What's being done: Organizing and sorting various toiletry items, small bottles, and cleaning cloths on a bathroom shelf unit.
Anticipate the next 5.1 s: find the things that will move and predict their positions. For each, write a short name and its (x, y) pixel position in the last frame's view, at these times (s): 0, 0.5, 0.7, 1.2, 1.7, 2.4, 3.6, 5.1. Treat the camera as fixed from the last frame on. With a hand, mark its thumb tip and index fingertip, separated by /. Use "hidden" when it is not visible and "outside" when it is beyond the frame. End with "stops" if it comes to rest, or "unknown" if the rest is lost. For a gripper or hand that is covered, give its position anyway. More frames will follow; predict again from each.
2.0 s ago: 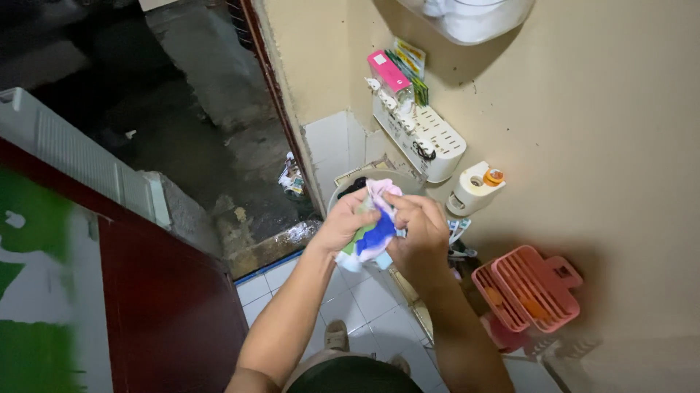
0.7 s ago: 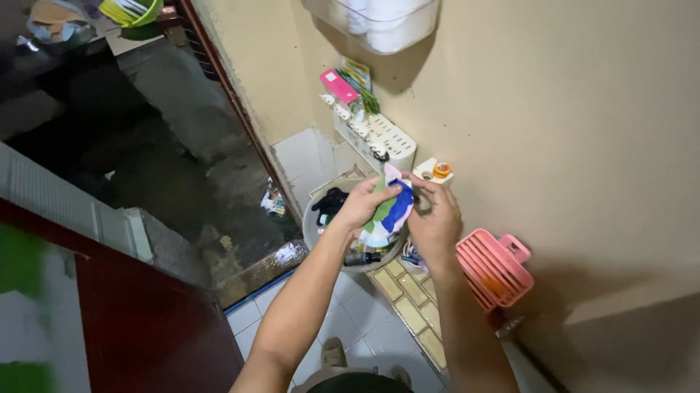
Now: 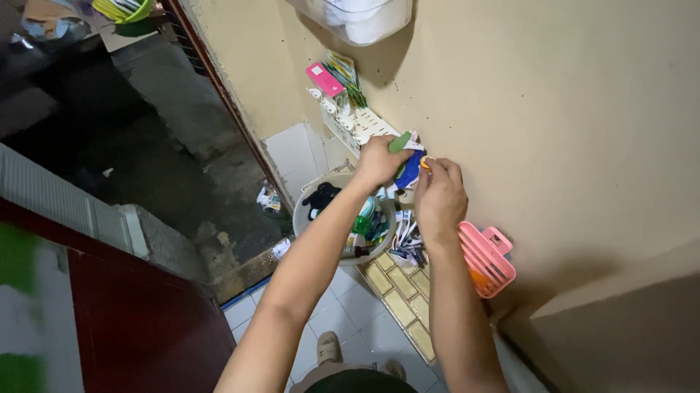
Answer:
multicolored cleaning cloth: (408, 162) (338, 179) (270, 214) (6, 347) outside (206, 228) (255, 197) (308, 224)
red wooden door: (93, 300) (93, 300) (93, 300) outside outside (123, 233) (165, 198) (165, 198)
small red-capped bottle: hidden hidden hidden (309, 247) (309, 247) (309, 247) (309, 247) (329, 218)
left hand: (411, 152)/(402, 146) (332, 163)/(334, 158) (254, 195)/(261, 193) outside outside (191, 221)/(180, 201) (230, 188)/(246, 188) (302, 236)/(298, 222)
right hand: (424, 171)/(428, 159) (410, 175)/(417, 161) (320, 200)/(322, 188) (95, 285)/(82, 257) outside (177, 185)/(166, 138) (320, 215)/(322, 204) (333, 223)/(328, 219)

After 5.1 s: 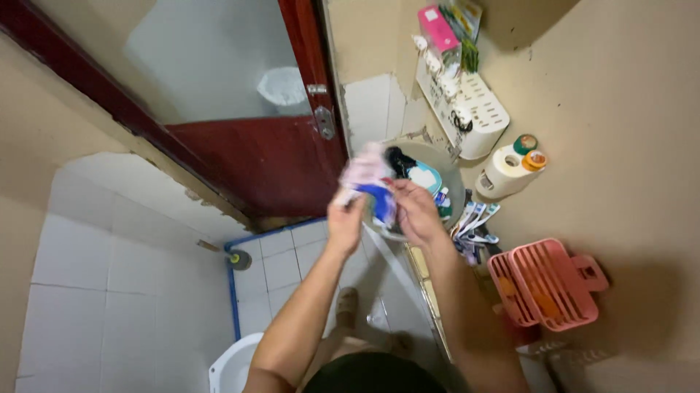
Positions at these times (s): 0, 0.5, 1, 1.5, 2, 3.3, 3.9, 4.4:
multicolored cleaning cloth: (370, 183) (390, 189) (420, 197) (425, 204) (428, 207) (409, 164) (459, 169) (410, 158)
small red-capped bottle: (390, 183) hidden hidden hidden hidden (537, 167) (527, 152) (522, 154)
left hand: (361, 194)/(360, 179) (388, 191)/(388, 173) (411, 206)/(416, 182) (418, 215)/(420, 192) (425, 207)/(429, 183) (405, 155)/(410, 152) (458, 162)/(460, 157) (394, 148)/(406, 148)
right hand: (395, 190)/(390, 184) (417, 185)/(401, 178) (433, 189)/(422, 174) (436, 194)/(424, 183) (429, 211)/(440, 185) (524, 175)/(545, 149) (514, 168)/(529, 159) (473, 195)/(484, 195)

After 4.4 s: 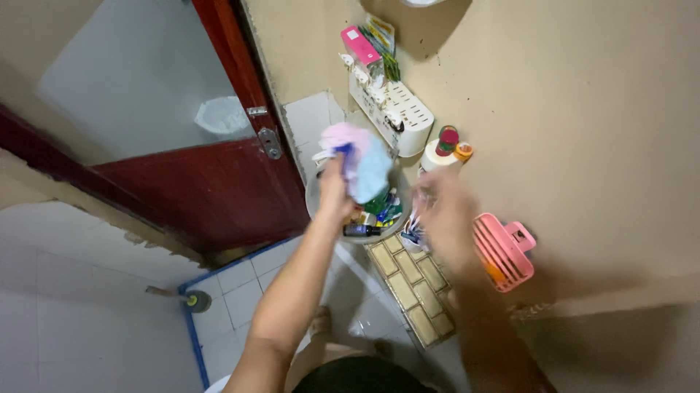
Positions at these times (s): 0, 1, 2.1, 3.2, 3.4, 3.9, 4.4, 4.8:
multicolored cleaning cloth: (358, 160) (334, 205) (366, 201) (393, 173) (385, 188) (381, 203) (368, 196) (361, 193)
dark spray bottle with black cap: (361, 230) (354, 206) (394, 181) (409, 144) (408, 163) (400, 166) (400, 167) (380, 172)
left hand: (341, 153)/(353, 152) (324, 207)/(326, 198) (366, 198)/(370, 184) (386, 170)/(386, 156) (389, 193)/(377, 179) (384, 213)/(378, 180) (362, 183)/(369, 176) (354, 166)/(365, 169)
right hand: (414, 184)/(423, 182) (345, 216)/(349, 198) (390, 193)/(401, 160) (440, 177)/(473, 152) (412, 181)/(435, 154) (406, 175)/(410, 141) (390, 177)/(396, 150) (370, 186)/(373, 165)

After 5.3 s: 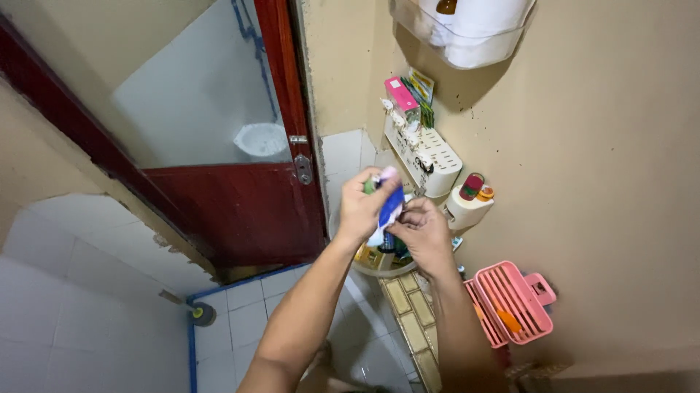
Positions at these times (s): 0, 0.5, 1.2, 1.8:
multicolored cleaning cloth: (386, 204) (375, 181) (368, 172) (371, 111)
dark spray bottle with black cap: (398, 222) (390, 213) (376, 135) (455, 32)
left hand: (396, 181)/(398, 180) (379, 161)/(383, 177) (361, 126)/(383, 134) (378, 91)/(376, 84)
right hand: (388, 224)/(394, 210) (371, 214)/(385, 198) (367, 148)/(378, 116) (440, 46)/outside

